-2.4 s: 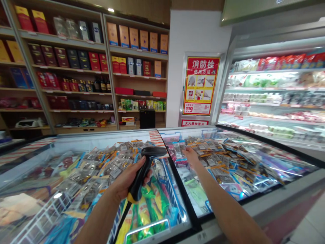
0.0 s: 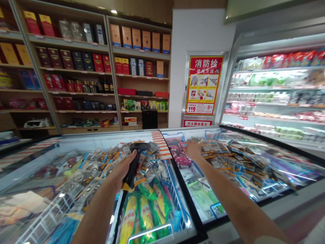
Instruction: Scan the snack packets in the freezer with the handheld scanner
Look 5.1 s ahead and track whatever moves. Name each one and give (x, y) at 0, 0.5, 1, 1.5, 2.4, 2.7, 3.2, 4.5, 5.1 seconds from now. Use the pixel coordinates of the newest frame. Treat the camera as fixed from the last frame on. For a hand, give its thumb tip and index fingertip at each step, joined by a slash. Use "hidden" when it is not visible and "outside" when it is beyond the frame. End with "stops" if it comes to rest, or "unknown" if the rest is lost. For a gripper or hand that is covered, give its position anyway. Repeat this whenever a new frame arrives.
black and yellow handheld barcode scanner: (135, 161) (132, 160) (135, 161) (137, 162) (150, 167) (146, 164) (149, 165) (152, 169) (142, 164)
clear snack packet with blue trim: hidden hidden (166, 154) (172, 151) (183, 150) (184, 152) (185, 152) (193, 146) hidden
left hand: (138, 151)/(141, 160) (135, 149)/(138, 158) (138, 151)/(141, 159) (141, 151)/(144, 161) (150, 155)/(155, 165) (146, 154)/(154, 162) (150, 155)/(157, 164) (157, 158)/(157, 169) (145, 153)/(147, 163)
right hand: (183, 148)/(186, 144) (149, 156)/(147, 151) (166, 151)/(171, 157) (172, 155)/(173, 151) (184, 154)/(183, 150) (185, 155)/(184, 152) (186, 155)/(184, 152) (200, 145)/(199, 140) (189, 153)/(190, 150)

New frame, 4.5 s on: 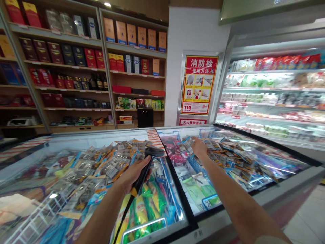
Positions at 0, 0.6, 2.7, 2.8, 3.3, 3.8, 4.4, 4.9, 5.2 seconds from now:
black and yellow handheld barcode scanner: (147, 166) (137, 162) (142, 166) (143, 165) (145, 166) (146, 166) stops
clear snack packet with blue trim: hidden hidden (183, 151) (181, 148) (182, 149) (179, 150) (178, 150) (176, 154) (176, 154)
left hand: (152, 156)/(152, 166) (140, 151)/(141, 161) (143, 154)/(150, 164) (144, 154)/(150, 164) (147, 156)/(153, 163) (147, 156)/(152, 164) (147, 155)/(151, 164) (150, 158)/(150, 166) (150, 159)/(150, 169)
right hand: (195, 144)/(194, 138) (183, 151)/(184, 148) (184, 147)/(183, 150) (183, 148)/(183, 149) (183, 150)/(183, 148) (182, 152)/(181, 150) (181, 151)/(180, 149) (181, 153)/(180, 154) (179, 151)/(179, 154)

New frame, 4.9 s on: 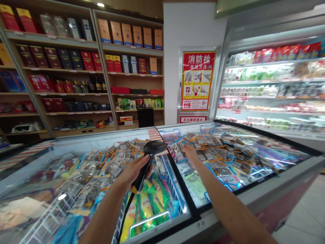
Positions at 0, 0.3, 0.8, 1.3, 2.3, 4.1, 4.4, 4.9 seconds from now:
black and yellow handheld barcode scanner: (147, 161) (148, 161) (145, 161) (146, 162) (154, 166) (109, 169) (108, 169) (114, 171)
clear snack packet with blue trim: (177, 151) (177, 151) (173, 152) (176, 154) (184, 159) hidden hidden hidden
left hand: (151, 155)/(152, 163) (152, 156)/(152, 166) (149, 155)/(151, 162) (150, 156)/(150, 167) (159, 163)/(156, 175) (112, 160)/(115, 170) (111, 160)/(115, 170) (118, 160)/(121, 171)
right hand: (182, 149)/(181, 150) (180, 148)/(180, 150) (175, 153)/(175, 152) (174, 155)/(179, 161) (180, 148)/(187, 155) (191, 139)/(190, 139) (151, 154)/(155, 155) unknown

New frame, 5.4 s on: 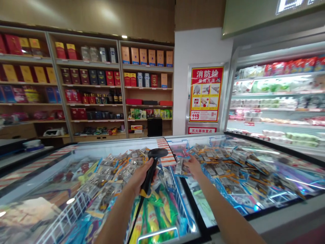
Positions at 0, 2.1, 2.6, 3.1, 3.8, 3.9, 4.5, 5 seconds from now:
black and yellow handheld barcode scanner: (152, 167) (127, 174) (127, 177) (133, 177) (164, 171) (163, 170) (161, 173) (157, 172)
clear snack packet with orange trim: hidden hidden hidden hidden (192, 157) (192, 157) (193, 159) (230, 155)
left hand: (153, 159)/(157, 169) (131, 166)/(132, 174) (128, 169)/(132, 178) (135, 169)/(139, 180) (166, 163)/(168, 174) (165, 163)/(168, 173) (163, 165)/(166, 173) (160, 163)/(162, 170)
right hand: (184, 163)/(186, 154) (246, 167)/(247, 162) (151, 174)/(155, 176) unknown

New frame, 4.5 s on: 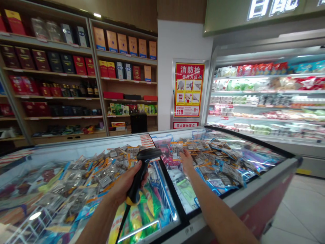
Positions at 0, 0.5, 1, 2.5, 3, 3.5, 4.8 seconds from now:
black and yellow handheld barcode scanner: (141, 171) (137, 170) (121, 175) (138, 174) (137, 174) (135, 174) (99, 180)
clear snack packet with orange trim: (176, 152) (208, 146) hidden hidden hidden hidden hidden
left hand: (143, 162)/(147, 170) (140, 161)/(143, 168) (124, 166)/(128, 174) (140, 163)/(144, 173) (138, 166)/(142, 174) (138, 167)/(140, 175) (99, 170)/(107, 175)
right hand: (180, 152)/(181, 150) (211, 148)/(211, 143) (201, 151)/(202, 145) unknown

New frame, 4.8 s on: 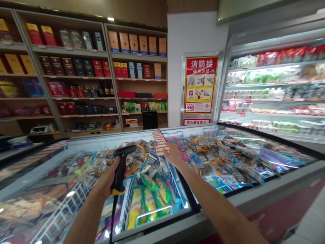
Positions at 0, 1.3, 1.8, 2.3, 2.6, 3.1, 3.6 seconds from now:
black and yellow handheld barcode scanner: (121, 166) (96, 164) (135, 154) (149, 158) (164, 158) (161, 160) (156, 158)
clear snack packet with orange trim: hidden hidden hidden (173, 147) (188, 143) (187, 145) (199, 143)
bunch of clear snack packets: (102, 165) hidden (148, 161) (133, 153) stops
left hand: (120, 158)/(127, 162) (94, 156)/(106, 161) (134, 146)/(141, 151) (150, 150)/(154, 157) (165, 148)/(169, 156) (163, 151)/(167, 159) (160, 149)/(162, 156)

